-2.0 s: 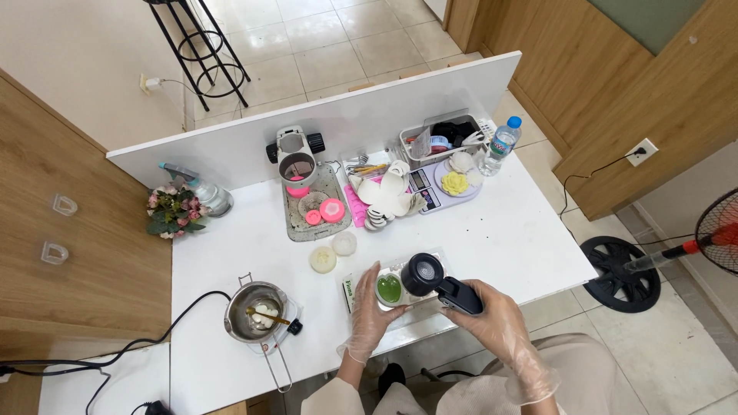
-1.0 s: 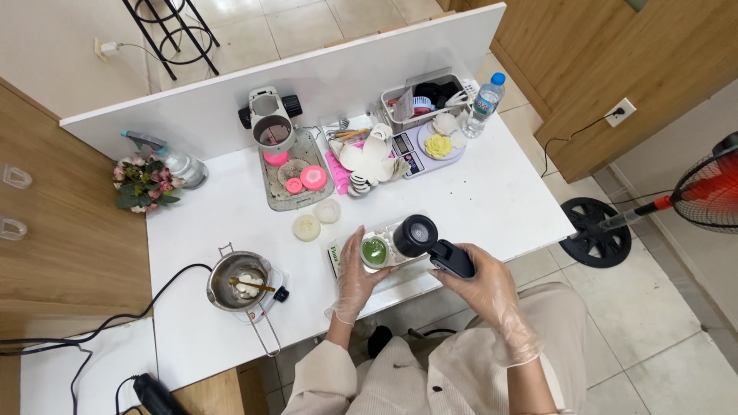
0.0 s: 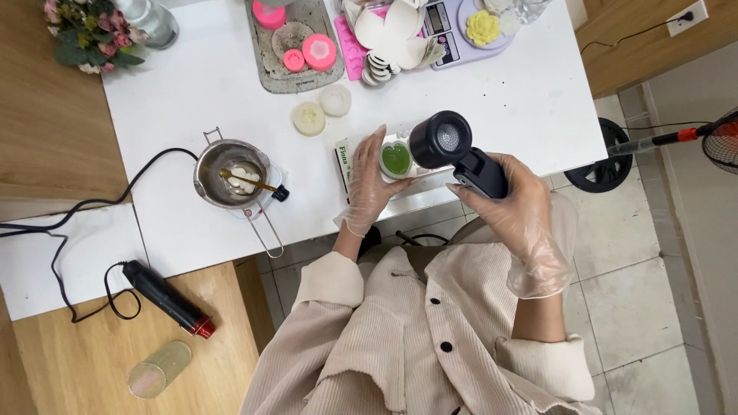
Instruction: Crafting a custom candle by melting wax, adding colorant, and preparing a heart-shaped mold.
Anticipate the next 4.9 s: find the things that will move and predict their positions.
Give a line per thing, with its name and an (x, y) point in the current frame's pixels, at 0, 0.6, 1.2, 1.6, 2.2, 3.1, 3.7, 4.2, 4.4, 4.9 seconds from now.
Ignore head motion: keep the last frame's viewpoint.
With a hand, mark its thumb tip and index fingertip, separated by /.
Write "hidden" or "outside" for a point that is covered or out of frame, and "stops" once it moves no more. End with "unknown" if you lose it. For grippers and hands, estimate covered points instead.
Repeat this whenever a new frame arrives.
black handheld fan: (455, 152) (467, 148) (471, 147) (471, 146) (466, 146) (464, 159) (458, 148) (480, 153) (483, 156) (486, 161)
left hand: (415, 186)/(382, 127) (415, 189)/(382, 130) (413, 189)/(381, 131) (414, 190)/(379, 129) (369, 200)/(331, 175) (339, 201)/(330, 175) (286, 216)/(290, 211) (282, 201)/(284, 200) (274, 205)/(283, 197) (289, 199)/(307, 194)
right hand: (453, 192)/(475, 165) (463, 188)/(489, 162) (465, 186)/(491, 165) (465, 186)/(489, 166) (462, 183)/(483, 163) (462, 191)/(480, 167) (458, 180)/(474, 162) (478, 186)/(495, 164) (482, 186)/(501, 167) (484, 194)/(502, 173)

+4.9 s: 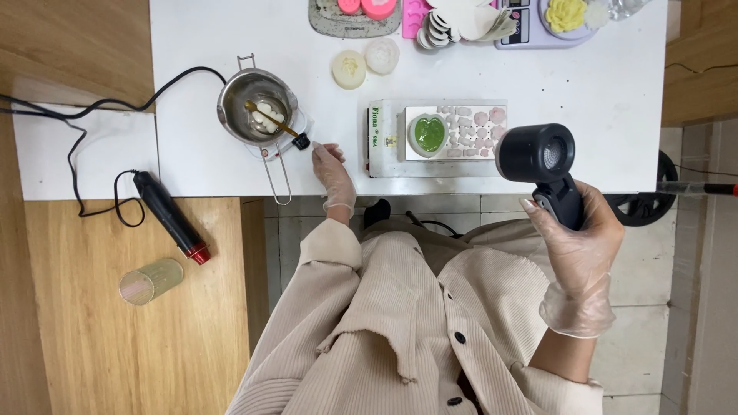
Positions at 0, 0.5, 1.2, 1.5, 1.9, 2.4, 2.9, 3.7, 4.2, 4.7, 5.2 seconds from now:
black handheld fan: (542, 168) (506, 174) (506, 163) (510, 166) (513, 168) (525, 155) (528, 159) (540, 166) (541, 169) (541, 166) (502, 151)
left hand: (316, 148)/(335, 147) (357, 148)/(347, 125) (359, 151)/(350, 126) (361, 152)/(352, 127) (360, 151)/(351, 127) (308, 164)/(318, 154) (306, 148)/(301, 147) (308, 142)/(312, 142) (309, 142)/(308, 147) (329, 146)/(320, 151) (354, 141)/(350, 139)
right hand: (527, 203)/(555, 186) (499, 207)/(534, 183) (493, 195)/(529, 171) (498, 198)/(534, 176) (503, 202)/(538, 180) (513, 192)/(545, 173) (517, 193)/(550, 174) (528, 201)/(563, 185) (529, 204)/(565, 188) (526, 200)/(561, 185) (488, 187)/(524, 170)

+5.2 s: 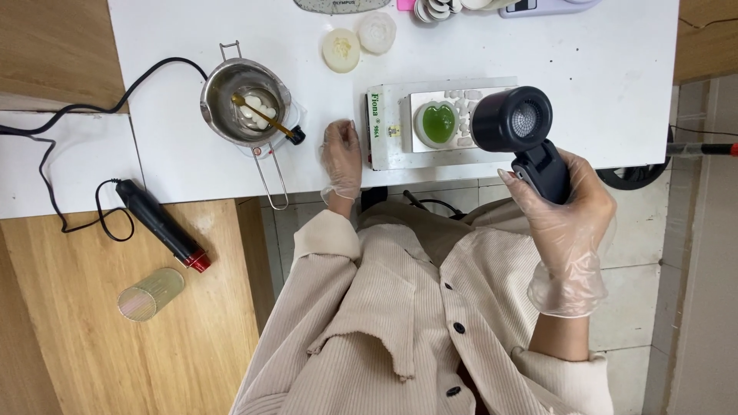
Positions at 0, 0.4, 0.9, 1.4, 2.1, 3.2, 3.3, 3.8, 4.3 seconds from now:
left hand: (351, 127)/(346, 125) (357, 129)/(342, 106) (361, 132)/(357, 104) stops

